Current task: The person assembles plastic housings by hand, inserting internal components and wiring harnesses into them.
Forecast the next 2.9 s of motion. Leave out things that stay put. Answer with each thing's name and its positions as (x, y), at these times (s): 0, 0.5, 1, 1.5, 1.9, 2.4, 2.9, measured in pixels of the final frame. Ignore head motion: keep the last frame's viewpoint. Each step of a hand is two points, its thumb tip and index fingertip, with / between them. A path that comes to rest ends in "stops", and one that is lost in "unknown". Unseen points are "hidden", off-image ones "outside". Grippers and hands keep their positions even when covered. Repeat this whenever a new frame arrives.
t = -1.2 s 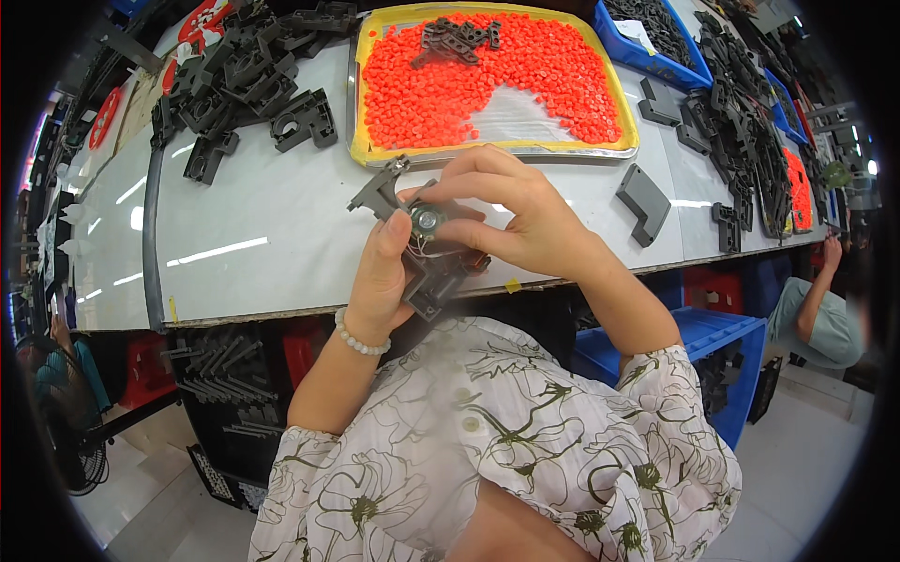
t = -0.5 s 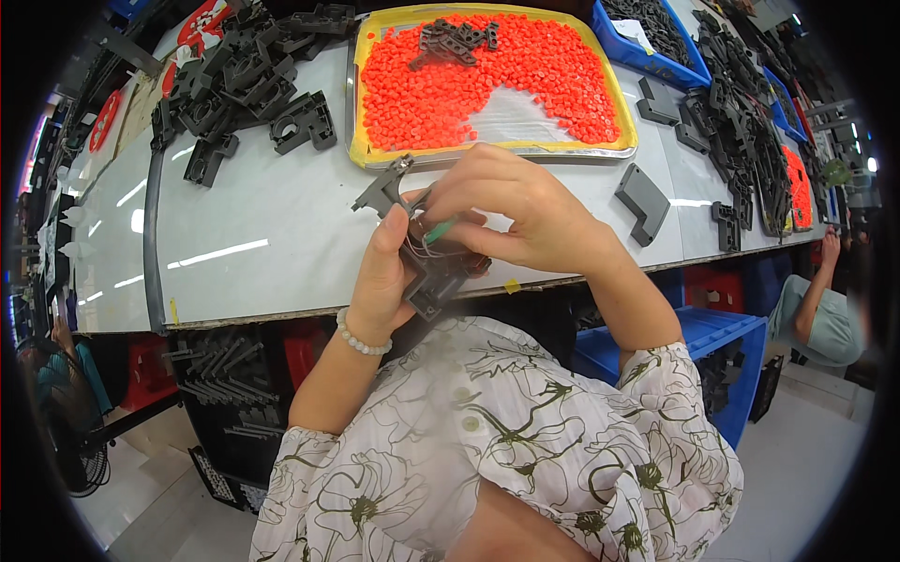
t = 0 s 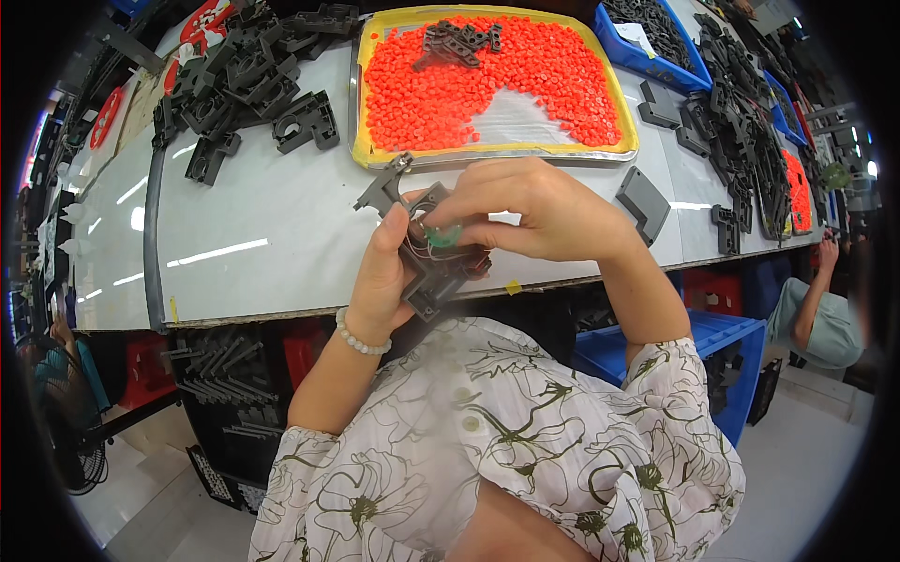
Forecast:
left hand: (391, 196)/(457, 193) (396, 198)/(460, 198) (389, 196)/(461, 199) (372, 197)/(460, 205) (360, 194)/(463, 204) (371, 190)/(462, 203) (378, 190)/(467, 205)
right hand: (465, 243)/(442, 222) (444, 239)/(433, 212) (451, 234)/(450, 217) (462, 237)/(458, 218) stops

